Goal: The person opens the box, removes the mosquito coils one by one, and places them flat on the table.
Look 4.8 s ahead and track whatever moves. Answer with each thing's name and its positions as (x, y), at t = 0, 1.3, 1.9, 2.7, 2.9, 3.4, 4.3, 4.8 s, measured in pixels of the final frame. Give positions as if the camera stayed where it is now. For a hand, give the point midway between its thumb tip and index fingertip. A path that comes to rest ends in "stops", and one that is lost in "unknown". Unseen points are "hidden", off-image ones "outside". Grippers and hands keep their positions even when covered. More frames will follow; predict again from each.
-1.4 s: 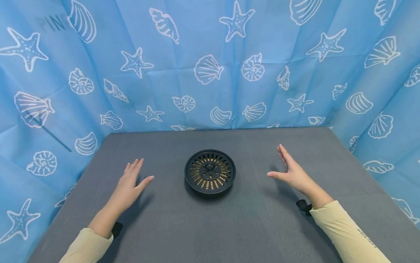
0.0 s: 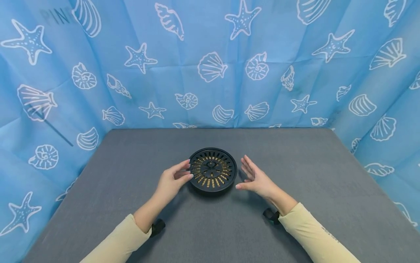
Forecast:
left hand: (195, 167) (216, 157) stops
right hand: (245, 169) (233, 173) stops

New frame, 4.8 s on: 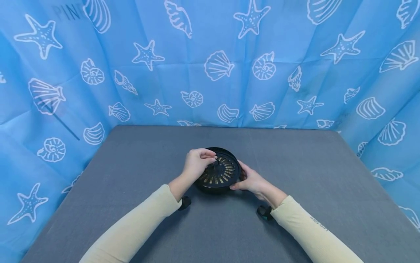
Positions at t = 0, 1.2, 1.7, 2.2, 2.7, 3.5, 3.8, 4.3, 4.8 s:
black slotted round lid: (217, 167) (177, 165) (157, 168) (152, 168) stops
left hand: (220, 157) (176, 153) (156, 157) (152, 156) (153, 156) (151, 155) (150, 155) (148, 153) (168, 155)

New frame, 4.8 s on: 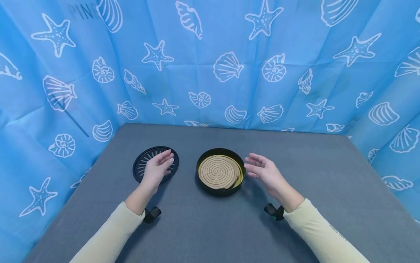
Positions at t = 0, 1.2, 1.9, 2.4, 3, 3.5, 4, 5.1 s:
tan spiral mosquito coil: (219, 172) (217, 171) (216, 169) (215, 169) (217, 170) (224, 167) (240, 157) (259, 143)
left hand: (175, 155) (202, 162) (202, 163) (202, 163) (202, 163) (204, 157) stops
right hand: (252, 159) (243, 160) (238, 154) (235, 154) (230, 163) (240, 160) (258, 152) (275, 143)

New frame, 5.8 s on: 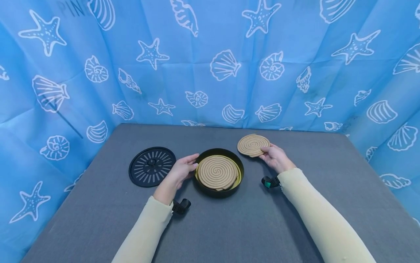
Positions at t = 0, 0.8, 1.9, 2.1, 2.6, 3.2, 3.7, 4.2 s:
right hand: (268, 144) (275, 148) (279, 151) (276, 151) (265, 152) (247, 155) (246, 155) (244, 156)

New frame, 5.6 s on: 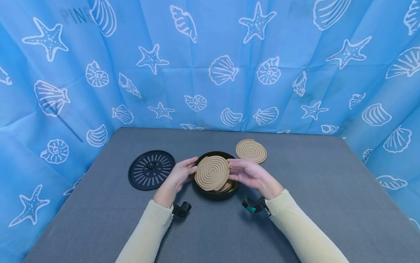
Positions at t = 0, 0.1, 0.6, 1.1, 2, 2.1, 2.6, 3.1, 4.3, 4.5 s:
tan spiral mosquito coil: (212, 173) (212, 172) (212, 173) (212, 172) (234, 161) (239, 158) (262, 148) (277, 145) (293, 148) (292, 149)
right hand: (232, 162) (229, 162) (229, 164) (228, 165) (255, 154) (259, 151) (281, 143) (297, 142) (312, 148) (310, 149)

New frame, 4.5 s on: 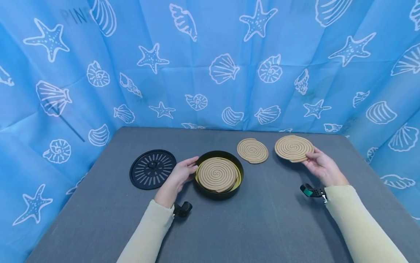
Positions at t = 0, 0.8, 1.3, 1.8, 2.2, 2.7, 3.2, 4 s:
right hand: (312, 148) (311, 153) (320, 156) (325, 160) (321, 158) (309, 154) (294, 152) (261, 156)

